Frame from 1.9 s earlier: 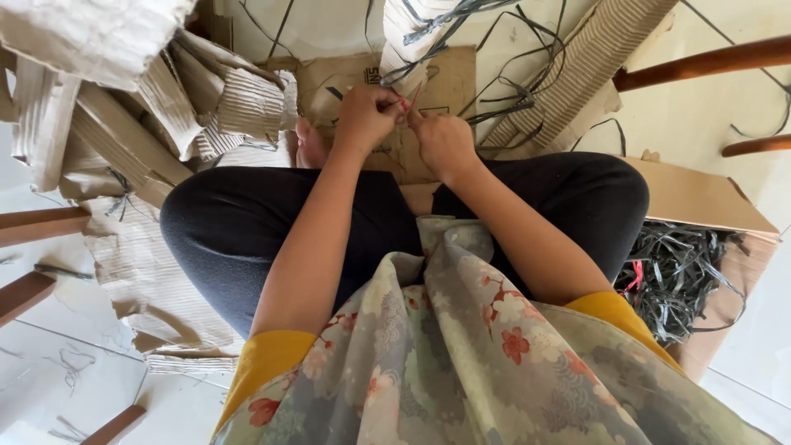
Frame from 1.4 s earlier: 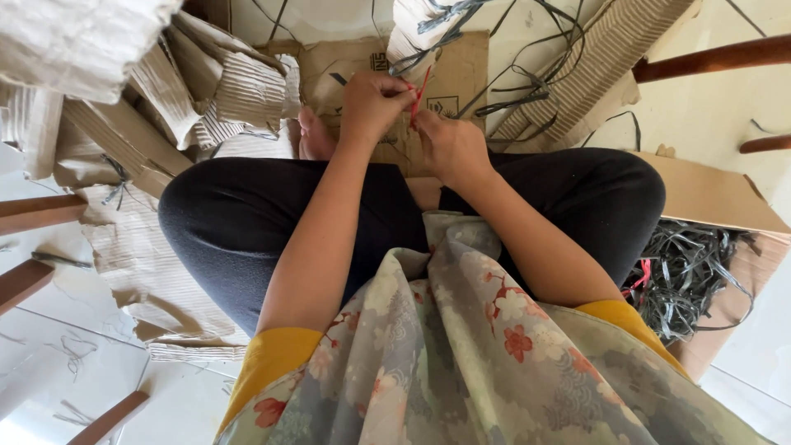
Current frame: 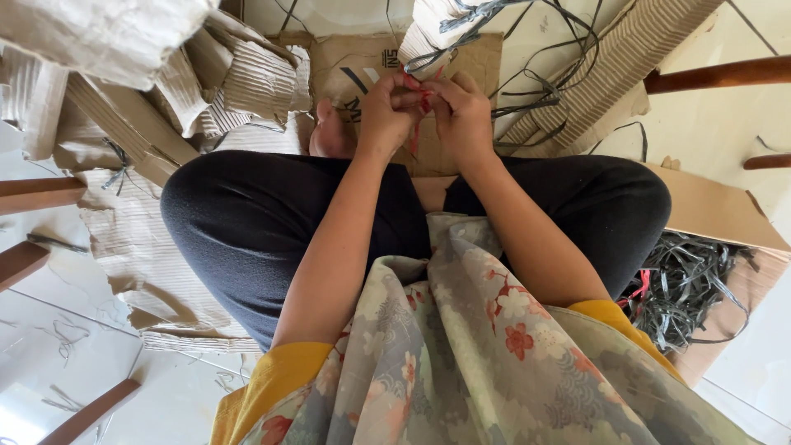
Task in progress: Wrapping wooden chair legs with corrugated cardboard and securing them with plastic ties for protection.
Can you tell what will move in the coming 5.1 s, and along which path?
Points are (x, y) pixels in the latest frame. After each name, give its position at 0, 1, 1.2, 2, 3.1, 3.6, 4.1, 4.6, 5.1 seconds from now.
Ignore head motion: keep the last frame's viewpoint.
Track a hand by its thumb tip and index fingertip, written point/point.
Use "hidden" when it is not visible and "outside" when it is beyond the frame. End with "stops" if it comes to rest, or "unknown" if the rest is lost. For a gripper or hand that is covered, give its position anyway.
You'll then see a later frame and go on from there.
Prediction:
red plastic tie: (423, 94) (421, 84) (419, 84) (419, 81) (420, 86) (418, 89) (419, 92) (416, 90) (401, 75)
left hand: (423, 112)/(415, 89) (413, 91)/(417, 104) (411, 88)/(418, 93) (418, 88)/(423, 89) (425, 98)/(422, 95) (411, 100)/(422, 94) (418, 100)/(416, 81) (410, 93)/(413, 86) (392, 77)/(404, 71)
right hand: (436, 100)/(424, 86) (436, 96)/(432, 93) (437, 104)/(429, 99) (441, 114)/(428, 99) (439, 89)/(441, 86) (434, 92)/(435, 88) (438, 92)/(439, 79) (434, 95)/(435, 85) (435, 109)/(426, 101)

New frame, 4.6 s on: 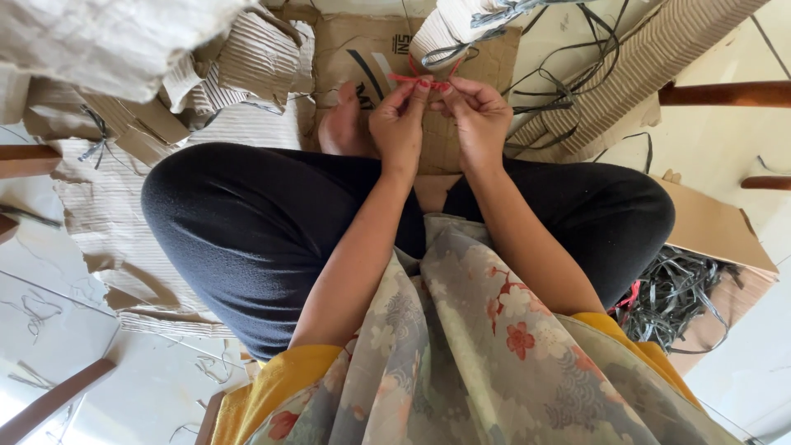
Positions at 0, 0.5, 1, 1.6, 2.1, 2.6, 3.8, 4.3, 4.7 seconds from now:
red plastic tie: (430, 84) (417, 67) (408, 64) (420, 73) (419, 72) hidden (423, 83) (431, 94) (438, 91)
left hand: (425, 87)/(428, 79) (407, 68)/(419, 63) (393, 62)/(405, 54) (406, 55)/(421, 51) (412, 62)/(413, 53) (400, 58)/(406, 64) (418, 87)/(423, 90) (435, 91)/(429, 82) (432, 86)/(429, 79)
right hand: (449, 92)/(451, 81) (450, 107)/(443, 98) (468, 107)/(458, 89) (441, 114)/(436, 114) (449, 120)/(447, 123) (486, 86)/(483, 94) (447, 97)/(455, 112) (440, 98)/(450, 112) (418, 129)/(428, 145)

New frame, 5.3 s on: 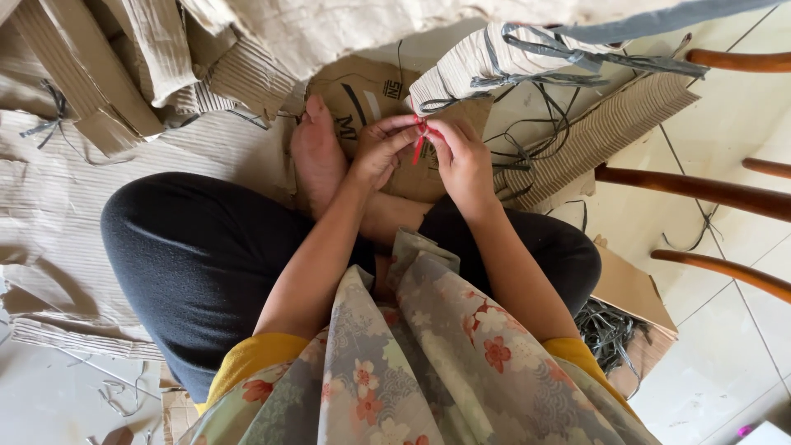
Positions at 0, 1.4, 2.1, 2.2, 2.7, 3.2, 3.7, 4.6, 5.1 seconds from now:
red plastic tie: (421, 133) (418, 117) (416, 126) (418, 127) (414, 128) (414, 129) (418, 125) stops
left hand: (423, 130)/(418, 118) (416, 131)/(416, 120) (416, 122)/(412, 117) (417, 125)/(413, 119) (413, 126)/(416, 122) (409, 124)/(416, 128) (405, 122)/(411, 125) (421, 125)/(407, 113) (417, 122)/(409, 113)
right hand: (431, 132)/(428, 124) (417, 123)/(419, 122) (419, 126)/(421, 122) (419, 126)/(419, 123) (414, 133)/(420, 130) (403, 147)/(419, 131) (424, 134)/(429, 132) (430, 132)/(433, 130) (424, 147)/(425, 143)

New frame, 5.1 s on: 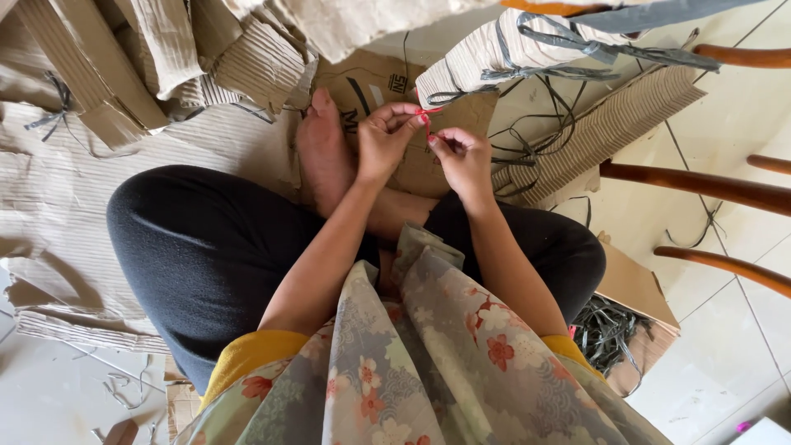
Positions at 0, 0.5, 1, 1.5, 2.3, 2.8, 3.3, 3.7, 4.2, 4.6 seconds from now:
red plastic tie: (426, 117) (431, 121) (432, 111) (462, 115) stops
black plastic tie: hidden hidden hidden (478, 143) (503, 152) (536, 188) (558, 167) (548, 188) (561, 165) (698, 190)
left hand: (425, 116)/(418, 108) (417, 113)/(416, 109) (416, 108)/(418, 106) (412, 131)/(412, 105) (461, 179)/(475, 183) (486, 186)/(492, 155) (503, 183)/(507, 195) (541, 189)/(514, 193) (453, 140)/(455, 135) (533, 135)/(556, 83)
right hand: (432, 142)/(433, 138) (451, 133)/(453, 130) (455, 108)/(455, 110) (488, 134)/(492, 124) (496, 157)/(510, 141) (548, 179)/(557, 149) (579, 190)/(605, 158) (544, 187)/(543, 174) (578, 151)/(586, 148) outside

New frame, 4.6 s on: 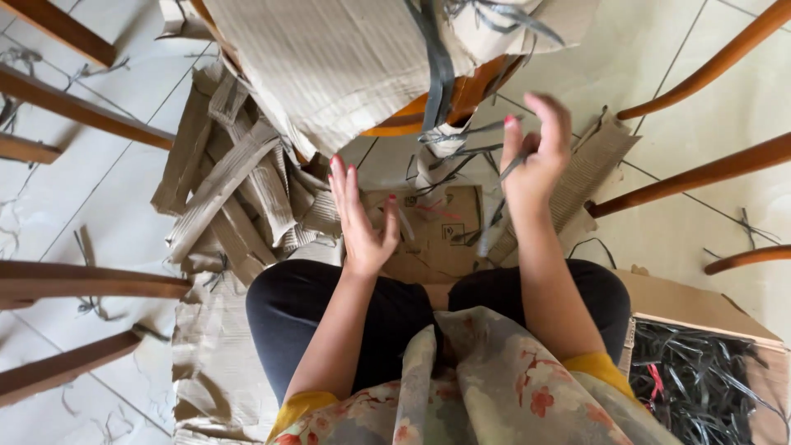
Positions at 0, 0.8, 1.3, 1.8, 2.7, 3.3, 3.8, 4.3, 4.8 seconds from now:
wooden chair partly wrapped in cardboard: (389, 62) (430, 37) (449, 37) (447, 63) (413, 44) (404, 63) (354, 79) (383, 71) (415, 65)
black plastic tie: (507, 179) (506, 151) (493, 162) (466, 227) (346, 199) (476, 193) (473, 169) (484, 172) (508, 162)
left hand: (390, 193)/(351, 164) (416, 152)/(360, 115) (404, 122)/(325, 74) (448, 212)/(415, 162) (358, 171)/(350, 160) (421, 222)/(371, 176) (475, 216)/(436, 173) (452, 192)/(405, 152) (433, 184)/(403, 136)
right hand: (517, 112)/(528, 94) (525, 81)/(520, 95) (521, 105)/(518, 124) (456, 186)/(481, 157) (344, 167)/(350, 169) (472, 168)/(477, 164) (482, 139)/(491, 123) (494, 156)/(512, 141) (531, 127)/(510, 135)

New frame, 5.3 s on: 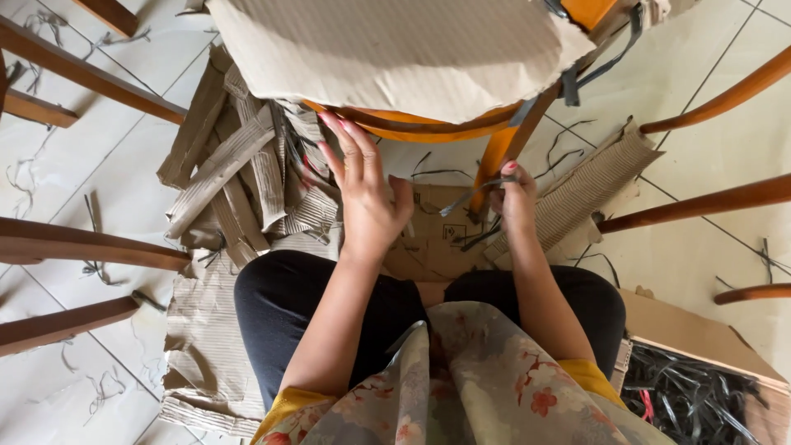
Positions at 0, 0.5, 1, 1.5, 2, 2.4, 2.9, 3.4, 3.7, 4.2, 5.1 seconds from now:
wooden chair partly wrapped in cardboard: (414, 62) (386, 59) (401, 85) stops
black plastic tie: (487, 185) (442, 188) (450, 205) (507, 268) (502, 278) (514, 276) (543, 226) (491, 182) (457, 144) (466, 177) (525, 137)
long corrugated cardboard strip: (583, 188) (583, 188) (583, 188) (583, 188) (583, 188) (568, 209) (518, 201) (456, 189) (445, 153) (441, 155) (447, 164)
left hand: (393, 179)/(353, 117) (355, 163)/(292, 89) (399, 215)/(370, 152) (501, 267)/(504, 245) (518, 239)/(512, 236) (494, 227)/(493, 228) (469, 212)/(470, 190) (453, 204)/(442, 188) (441, 175)/(425, 159) (428, 193)/(406, 159) (402, 207)/(408, 183)
right hand: (513, 159)/(508, 182) (460, 168)/(454, 179) (454, 194)/(459, 185) (513, 282)/(515, 273) (508, 289)/(511, 283) (509, 287)/(536, 235) (551, 220)/(551, 218) (480, 188)/(494, 176) (470, 130)/(514, 102) (472, 216)/(489, 185) (554, 154)/(551, 138)

